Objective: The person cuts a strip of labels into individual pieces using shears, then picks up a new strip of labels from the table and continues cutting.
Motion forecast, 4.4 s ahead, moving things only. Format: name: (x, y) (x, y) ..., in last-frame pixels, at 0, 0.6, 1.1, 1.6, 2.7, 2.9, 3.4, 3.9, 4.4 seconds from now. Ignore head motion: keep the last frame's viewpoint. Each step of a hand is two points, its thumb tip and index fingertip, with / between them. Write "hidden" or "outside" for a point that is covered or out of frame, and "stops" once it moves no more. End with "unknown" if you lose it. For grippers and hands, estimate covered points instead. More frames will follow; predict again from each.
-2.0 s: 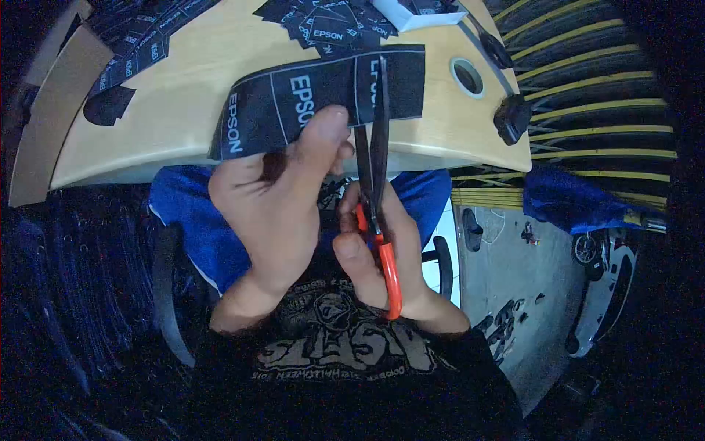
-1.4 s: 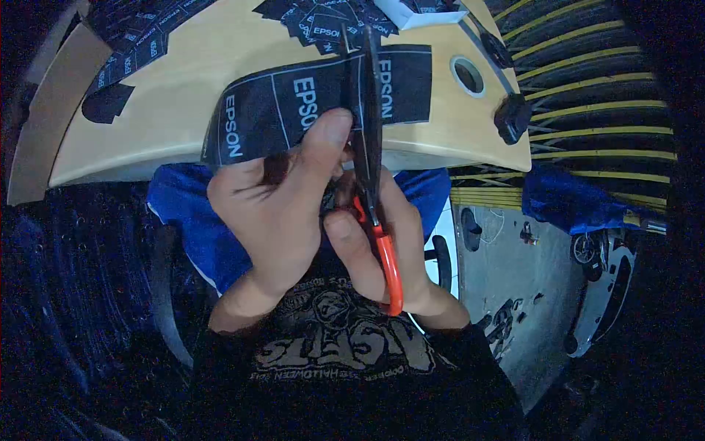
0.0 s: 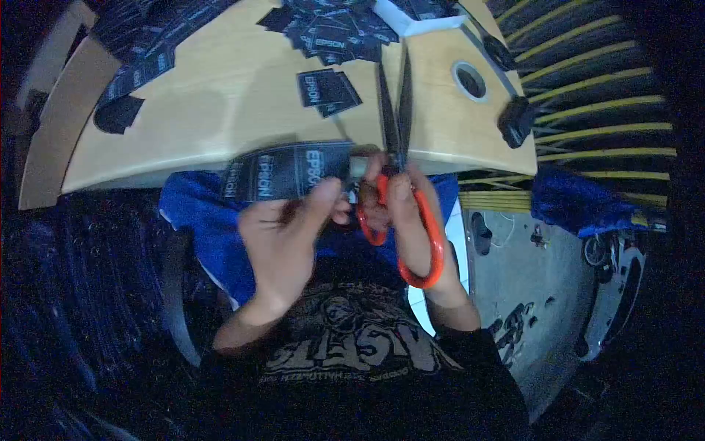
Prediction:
red-handled shears: (397, 163) (429, 135) (367, 214) (367, 207) (348, 188) (334, 176) (382, 173) (421, 153) (413, 163)
black EPSON label strip: (289, 172) (309, 157) (299, 118) (302, 126) (261, 120) (246, 107) (282, 160) (337, 150) (325, 134)
left hand: (329, 184)/(333, 179) (326, 170)/(320, 159) (322, 127)/(322, 119) (327, 136)/(321, 133) (309, 116)/(315, 124) (291, 105)/(297, 114) (301, 171)/(317, 168) (323, 171)/(327, 161) (313, 156)/(319, 156)
right hand: (373, 186)/(373, 179) (392, 151)/(390, 147) (320, 249)/(348, 210) (320, 231)/(348, 206) (319, 199)/(335, 189) (304, 188)/(319, 178) (356, 197)/(357, 195) (384, 165)/(379, 156) (376, 185)/(384, 171)

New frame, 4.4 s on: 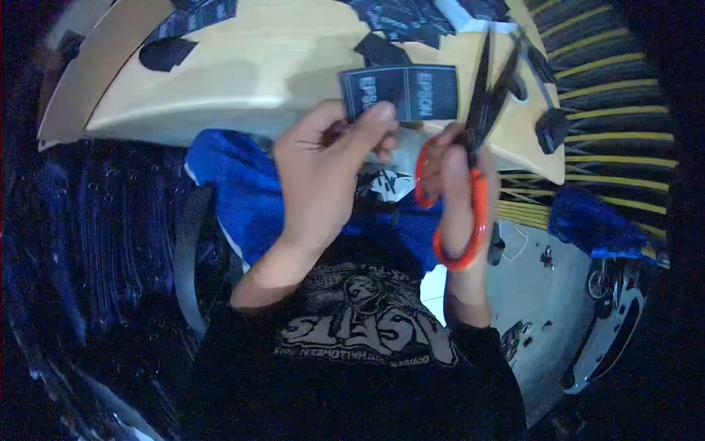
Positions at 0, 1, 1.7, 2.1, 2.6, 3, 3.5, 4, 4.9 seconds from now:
red-handled shears: (471, 139) (410, 187) (420, 181) (422, 183) (421, 183) (422, 178) (421, 177) (420, 176) (413, 173)
black EPSON label strip: (399, 94) (397, 89) (409, 85) (411, 87) (413, 88) (412, 90) (410, 86) (411, 88) (399, 82)
left hand: (386, 111)/(389, 114) (384, 104)/(382, 109) (396, 101)/(395, 104) (400, 105)/(398, 110) (399, 108)/(397, 112) (399, 109)/(398, 112) (398, 102)/(396, 107) (397, 105)/(395, 108) (388, 100)/(391, 102)
right hand: (436, 152)/(442, 143) (374, 192)/(388, 183) (378, 205)/(402, 179) (381, 199)/(402, 178) (377, 203)/(402, 175) (379, 199)/(404, 173) (382, 192)/(405, 174) (382, 191)/(403, 169) (391, 170)/(399, 174)

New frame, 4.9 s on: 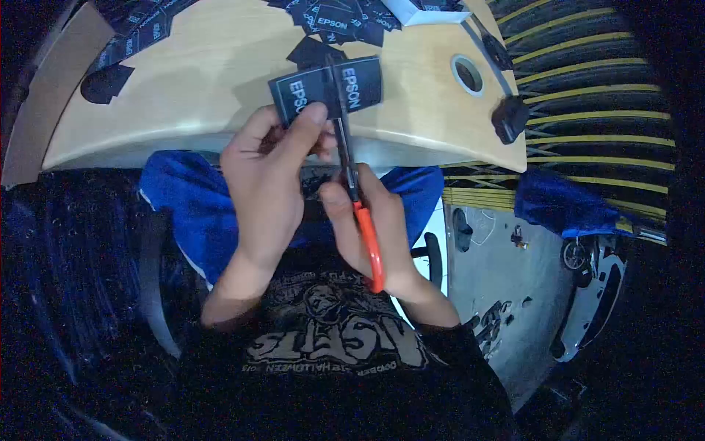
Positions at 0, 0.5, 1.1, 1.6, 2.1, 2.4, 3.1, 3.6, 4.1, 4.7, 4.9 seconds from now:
red-handled shears: (352, 183) (341, 185) (373, 161) (415, 143) (450, 166) (388, 215) (374, 223) (374, 223) (375, 220) (369, 219) (365, 220)
black EPSON label strip: (326, 90) (312, 118) (298, 150) (331, 158) (340, 148) (323, 129) (327, 123) (332, 127) (331, 125) (322, 125) (316, 127)
right hand: (327, 185)/(339, 185) (310, 189)/(330, 185) (346, 188)/(349, 176) (347, 179)/(365, 143) (370, 187)/(396, 148) (330, 258)/(360, 189) (316, 281)/(345, 193) (319, 257)/(348, 198) (327, 240)/(353, 204) (328, 227)/(354, 208) (324, 227)/(350, 211)

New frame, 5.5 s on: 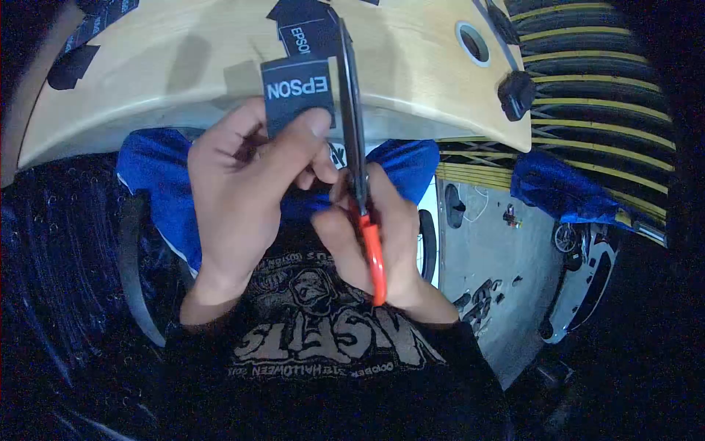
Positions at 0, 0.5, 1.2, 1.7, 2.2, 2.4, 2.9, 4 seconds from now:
red-handled shears: (360, 190) (455, 142) (434, 160) (367, 215) (377, 211) (375, 206) (368, 206) (471, 159)
black EPSON label strip: (298, 96) (353, 181) (325, 126) (332, 107) (346, 102) (343, 112) (324, 107) (355, 177)
left hand: (318, 117)/(321, 126) (354, 212)/(350, 202) (333, 148)/(334, 139) (344, 128)/(342, 141) (357, 122)/(353, 135) (358, 132)/(351, 142) (349, 120)/(341, 137) (360, 193)/(355, 180)
right hand: (315, 217)/(342, 189) (391, 178)/(403, 138) (348, 208)/(386, 154) (301, 268)/(342, 185) (313, 264)/(348, 161) (313, 244)/(351, 172) (320, 215)/(346, 190) (390, 183)/(413, 140)

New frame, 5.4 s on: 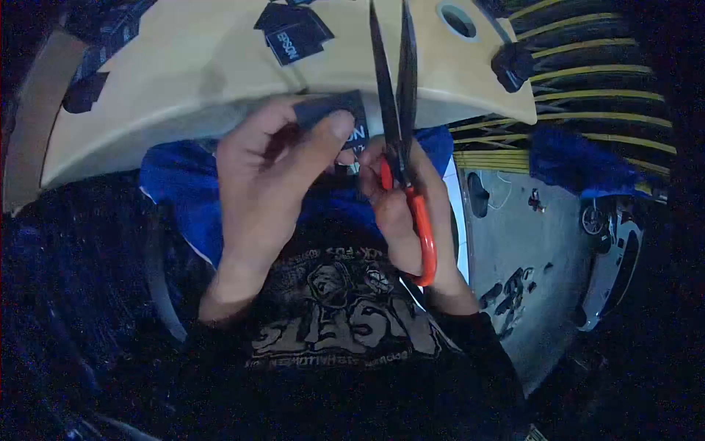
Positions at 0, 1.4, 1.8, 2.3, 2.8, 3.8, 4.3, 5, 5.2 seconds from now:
red-handled shears: (401, 165) (397, 175) (402, 147) (451, 81) (434, 88) (386, 184) (384, 180) (372, 184) (370, 185)
single black EPSON label: (294, 43) (294, 43) (293, 71) (339, 106) (314, 94) (320, 78) (321, 84) (305, 78) (300, 78)
left hand: (336, 115)/(336, 108) (295, 37)/outside (275, 114)/(292, 82) (301, 135)/(286, 99) (317, 95)/(315, 84) (333, 85)/(324, 86) (335, 89)/(323, 86) (324, 78)/(316, 78) (317, 78)/(312, 82)
right hand: (349, 196)/(366, 159) (374, 195)/(378, 183) (366, 160)/(372, 152) (364, 95)/(383, 74) (338, 116)/(371, 76) (321, 234)/(350, 166) (321, 214)/(351, 166) (322, 189)/(353, 179) (322, 191)/(354, 181)

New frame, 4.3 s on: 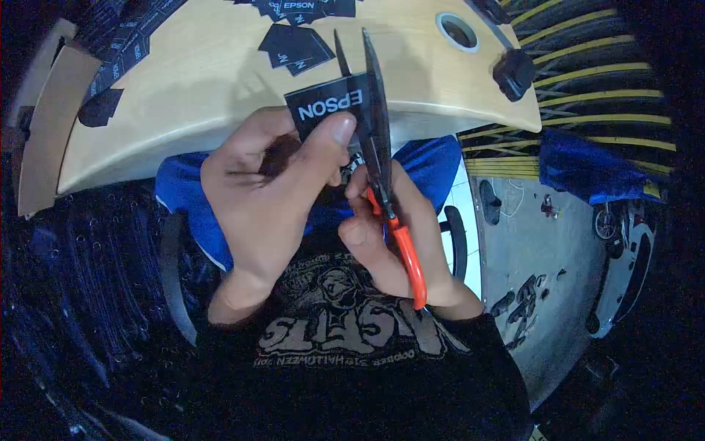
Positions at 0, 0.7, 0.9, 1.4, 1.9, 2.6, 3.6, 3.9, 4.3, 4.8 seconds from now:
red-handled shears: (387, 201) (377, 203) (376, 204) (448, 148) (470, 129) (385, 203) (381, 197) (383, 191) (385, 195) (392, 194)
single black EPSON label: (328, 110) (315, 104) (311, 105) (355, 143) (347, 129) (333, 102) (325, 107) (329, 109) hidden hidden
left hand: (339, 122)/(329, 118) (329, 113)/(322, 111) (323, 113)/(319, 115) (357, 158)/(359, 148) (364, 150)/(360, 128) (351, 122)/(351, 127) (348, 120)/(349, 125) (345, 123)/(345, 127) outside (274, 47)/(269, 21)
right hand: (330, 232)/(358, 188) (331, 209)/(360, 198) (331, 211)/(361, 200) (394, 173)/(409, 143) (387, 152)/(408, 118) (329, 249)/(354, 175) (338, 206)/(365, 192) (342, 221)/(364, 193) (361, 221)/(371, 205) (368, 209)/(375, 201)

